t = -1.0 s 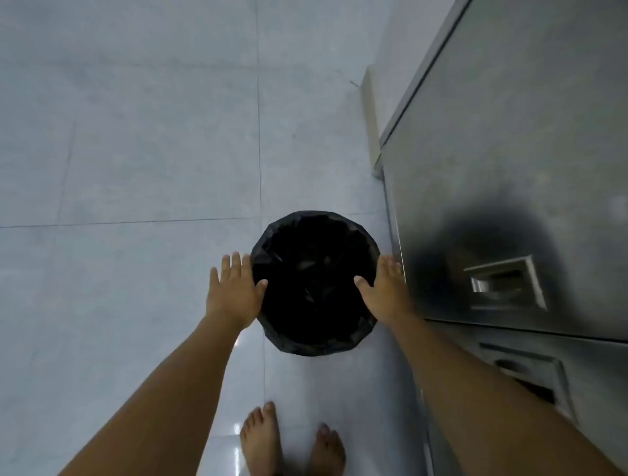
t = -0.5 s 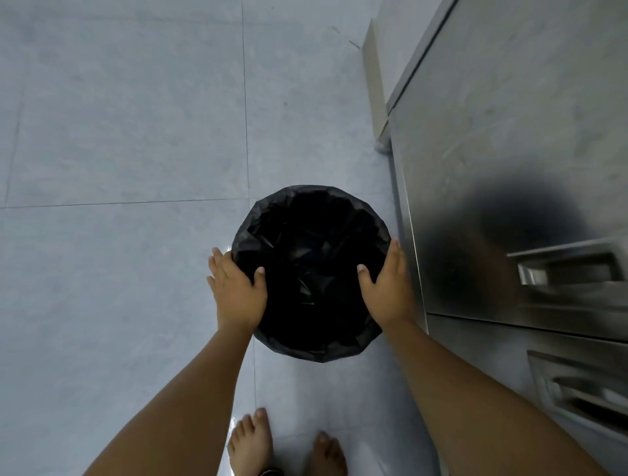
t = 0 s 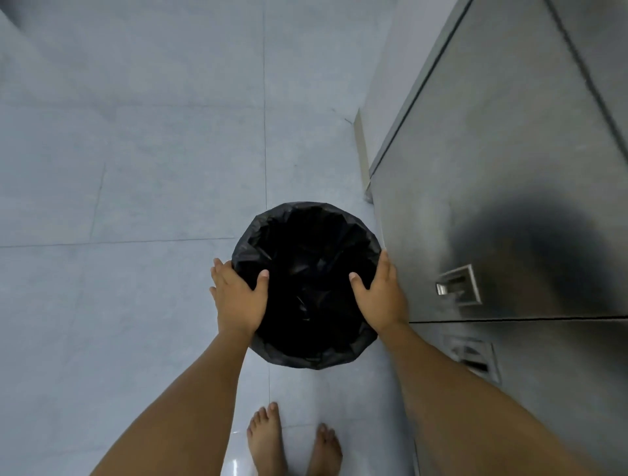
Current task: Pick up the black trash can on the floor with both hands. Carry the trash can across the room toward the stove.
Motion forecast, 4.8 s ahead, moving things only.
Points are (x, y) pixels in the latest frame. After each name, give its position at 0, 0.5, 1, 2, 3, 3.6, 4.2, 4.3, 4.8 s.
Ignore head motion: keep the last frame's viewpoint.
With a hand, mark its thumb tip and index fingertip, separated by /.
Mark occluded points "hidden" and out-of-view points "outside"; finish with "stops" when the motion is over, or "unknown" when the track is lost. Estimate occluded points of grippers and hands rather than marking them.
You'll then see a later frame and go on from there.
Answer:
black trash can with bag liner: (309, 285) (277, 238) (187, 125) outside outside outside outside outside outside
left hand: (263, 269)/(228, 262) (167, 183)/(90, 181) (8, 10)/outside outside outside outside outside outside outside
right hand: (353, 271)/(386, 246) (381, 188)/(451, 140) (345, 32)/outside outside outside outside outside outside outside

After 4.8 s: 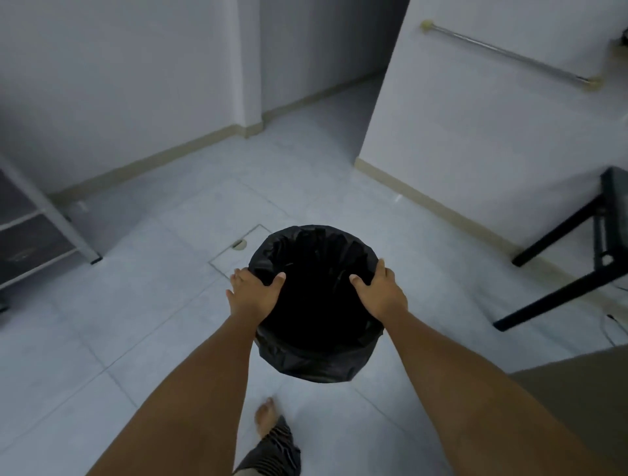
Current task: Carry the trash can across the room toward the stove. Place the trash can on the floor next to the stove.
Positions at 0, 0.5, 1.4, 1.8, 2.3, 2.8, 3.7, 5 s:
black trash can with bag liner: (315, 302) (255, 239) (204, 173) (168, 158) (127, 142) (107, 155) (119, 201) (105, 188)
left hand: (282, 273)/(242, 271) (219, 222)/(180, 233) (169, 165)/(138, 183) (134, 149)/(108, 168) (94, 135)/(70, 152) (82, 152)/(73, 178) (100, 205)/(86, 218) (84, 194)/(71, 196)
right hand: (354, 273)/(383, 258) (280, 205)/(300, 190) (214, 141)/(225, 128) (178, 130)/(190, 119) (137, 119)/(151, 111) (116, 137)/(128, 129) (128, 188)/(136, 180) (123, 178)/(128, 171)

